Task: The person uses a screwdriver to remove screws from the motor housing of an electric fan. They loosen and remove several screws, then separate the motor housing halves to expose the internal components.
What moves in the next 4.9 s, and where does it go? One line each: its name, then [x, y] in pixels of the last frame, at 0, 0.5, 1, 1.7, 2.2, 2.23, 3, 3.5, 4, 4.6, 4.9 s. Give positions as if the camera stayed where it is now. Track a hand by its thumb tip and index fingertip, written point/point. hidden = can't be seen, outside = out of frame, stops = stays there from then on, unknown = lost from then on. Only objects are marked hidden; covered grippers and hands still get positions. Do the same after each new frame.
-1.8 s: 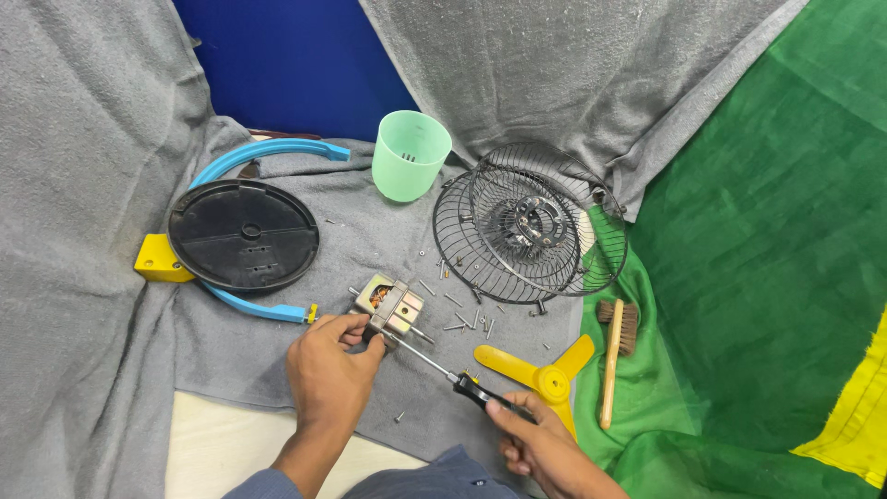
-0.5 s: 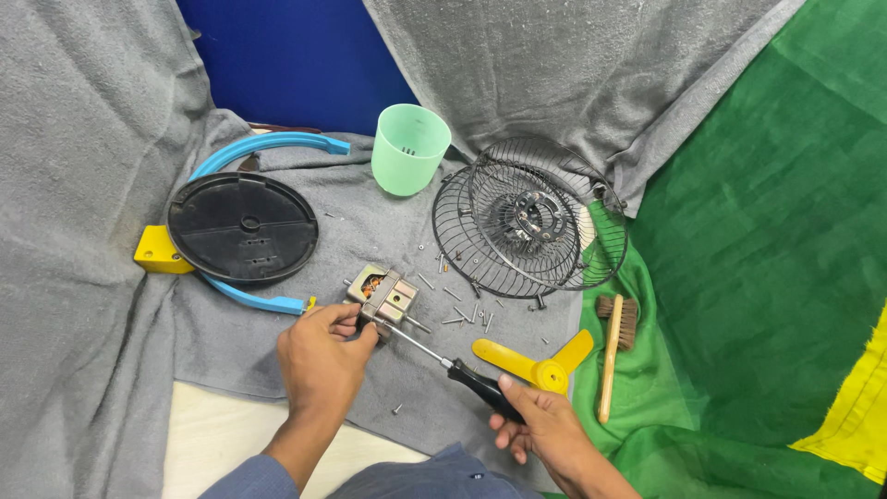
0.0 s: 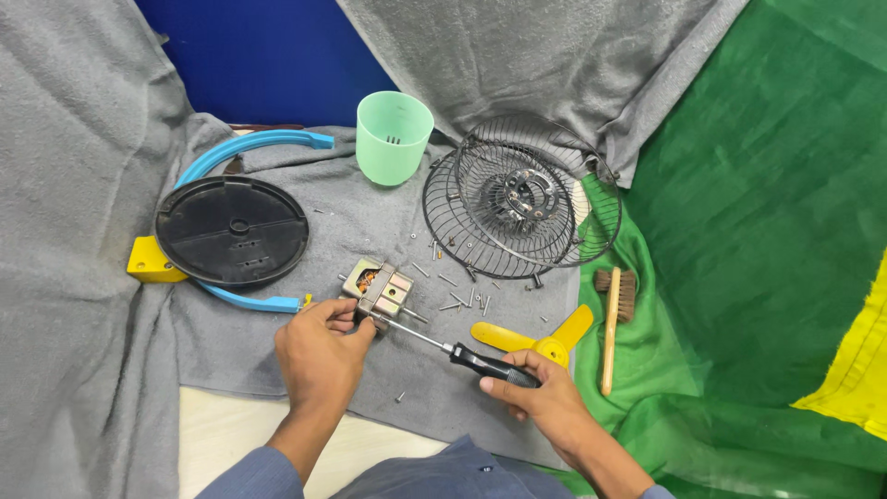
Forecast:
black-handled screwdriver: [457, 353] [467, 329] [463, 285] [469, 259] [465, 257] [467, 257] [466, 263] [457, 272] [463, 265] stops
metal fan motor: [377, 288] [386, 277] [380, 265] [389, 260] stops
left hand: [371, 322]/[352, 305] [379, 306]/[357, 293] [374, 272]/[353, 264] [376, 236]/[360, 234] [374, 236]/[358, 231] [374, 235]/[359, 230] [375, 235]/[363, 232] stops
right hand: [487, 382]/[496, 374] [499, 343]/[506, 340] [501, 287]/[507, 308] [496, 280]/[503, 273] [494, 286]/[511, 260] [493, 285]/[511, 260] [486, 295]/[504, 276] [484, 276]/[488, 306] [486, 286]/[490, 289] [492, 288]/[500, 273] [492, 263]/[496, 296]

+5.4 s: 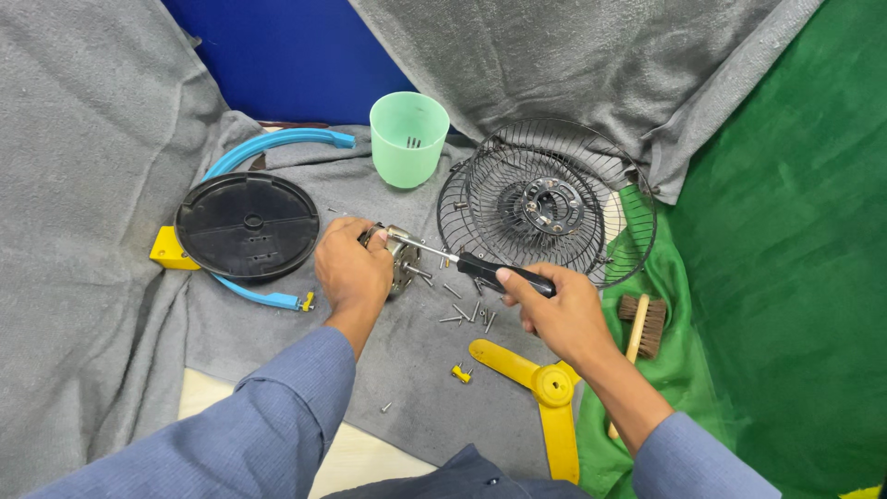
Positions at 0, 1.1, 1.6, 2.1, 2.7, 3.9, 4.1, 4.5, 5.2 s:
metal fan motor: [395, 259] [393, 259] [393, 259] [391, 259] [388, 261] [376, 266] stops
left hand: [382, 237]/[372, 228] [377, 236]/[370, 228] [375, 239]/[369, 230] [376, 237]/[367, 230] [376, 242]/[364, 232] [353, 247]/[353, 242] [353, 247]/[353, 243] [354, 249]/[354, 243] [355, 254]/[356, 245]
right hand: [503, 279]/[508, 291] [491, 309]/[509, 283] [507, 266]/[507, 294] [504, 275]/[499, 311] [503, 278]/[510, 275] [509, 258]/[513, 299] [496, 286]/[513, 273] [498, 273]/[515, 273] [505, 262]/[522, 235]

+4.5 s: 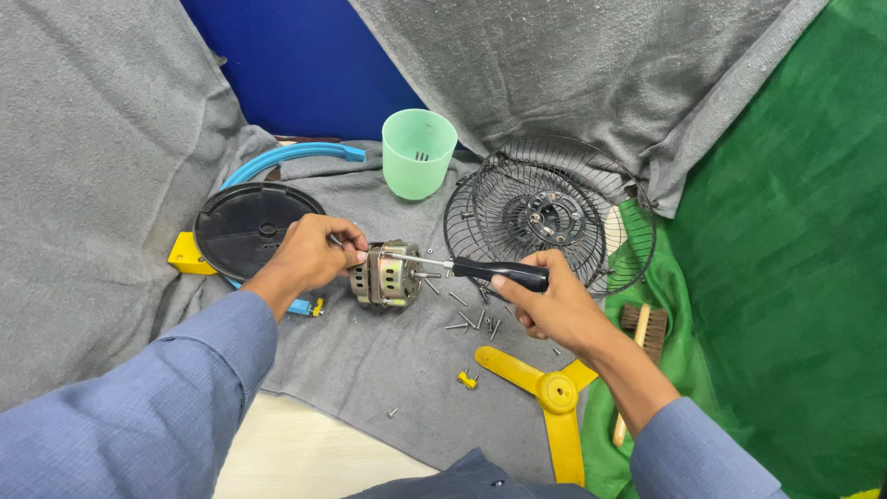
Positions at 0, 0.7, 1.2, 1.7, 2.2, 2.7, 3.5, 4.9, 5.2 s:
right hand: [501, 278]/[518, 280] [508, 266]/[524, 243] [513, 265]/[528, 260] [516, 247]/[525, 284] [514, 257]/[531, 292] [513, 277]/[529, 289] [523, 254]/[524, 288] [525, 268]/[521, 266] [534, 240]/[524, 296]

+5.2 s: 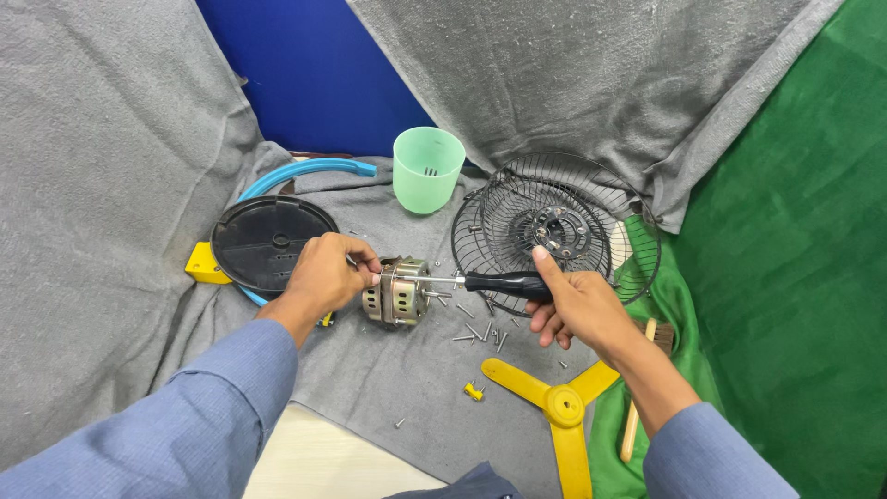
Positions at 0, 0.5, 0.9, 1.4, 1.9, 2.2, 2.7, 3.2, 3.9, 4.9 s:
right hand: [539, 255]/[529, 311] [527, 289]/[530, 276] [544, 251]/[534, 318] [526, 304]/[528, 280] [540, 262]/[536, 322] [518, 285]/[526, 293] [523, 283]/[525, 282] [516, 292]/[532, 277] [515, 304]/[529, 289] [521, 317]/[539, 290]

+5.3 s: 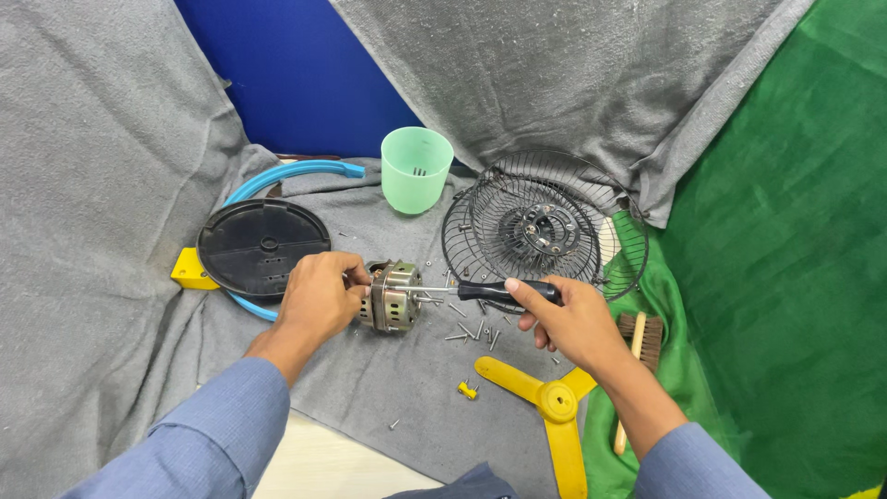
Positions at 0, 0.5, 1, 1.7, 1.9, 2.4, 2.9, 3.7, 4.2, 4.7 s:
black-handled screwdriver: [470, 290] [467, 287] [467, 288] [467, 278] [467, 272] [465, 279] [465, 285] [465, 279] [464, 271] [468, 278]
left hand: [364, 287]/[363, 282] [386, 303]/[365, 273] [388, 304]/[368, 261] [390, 305]/[368, 268] stops
right hand: [513, 288]/[526, 314] [512, 274]/[525, 328] [511, 283]/[515, 306] [522, 269]/[519, 282] [523, 284]/[524, 258] [536, 252]/[526, 311] [535, 251]/[532, 284] [537, 252]/[533, 300] [541, 232]/[534, 257] [549, 245]/[536, 273]

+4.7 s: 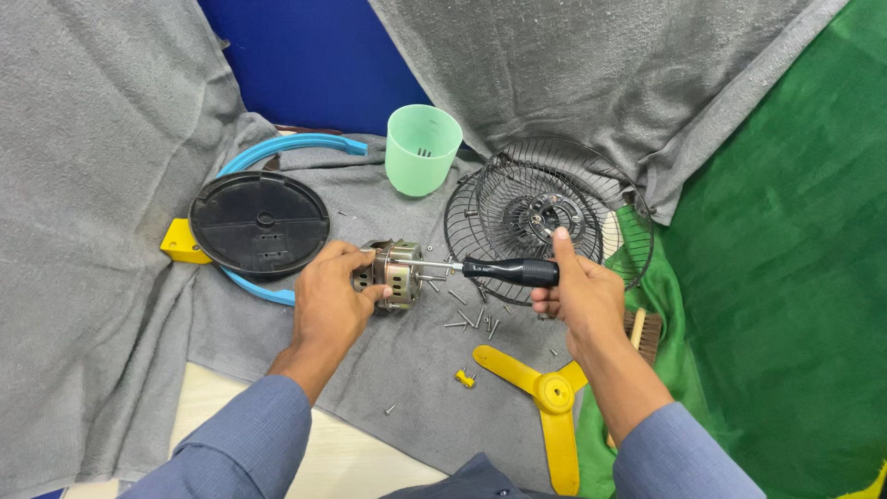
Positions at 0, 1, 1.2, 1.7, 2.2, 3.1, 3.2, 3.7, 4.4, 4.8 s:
right hand: [559, 238]/[543, 266] [550, 241]/[552, 269] [553, 240]/[567, 268] [554, 276]/[552, 257] [560, 238]/[553, 298] [543, 286]/[535, 264] [543, 282]/[533, 276] [567, 239]/[529, 303] [561, 245]/[553, 268] [547, 282]/[543, 254]

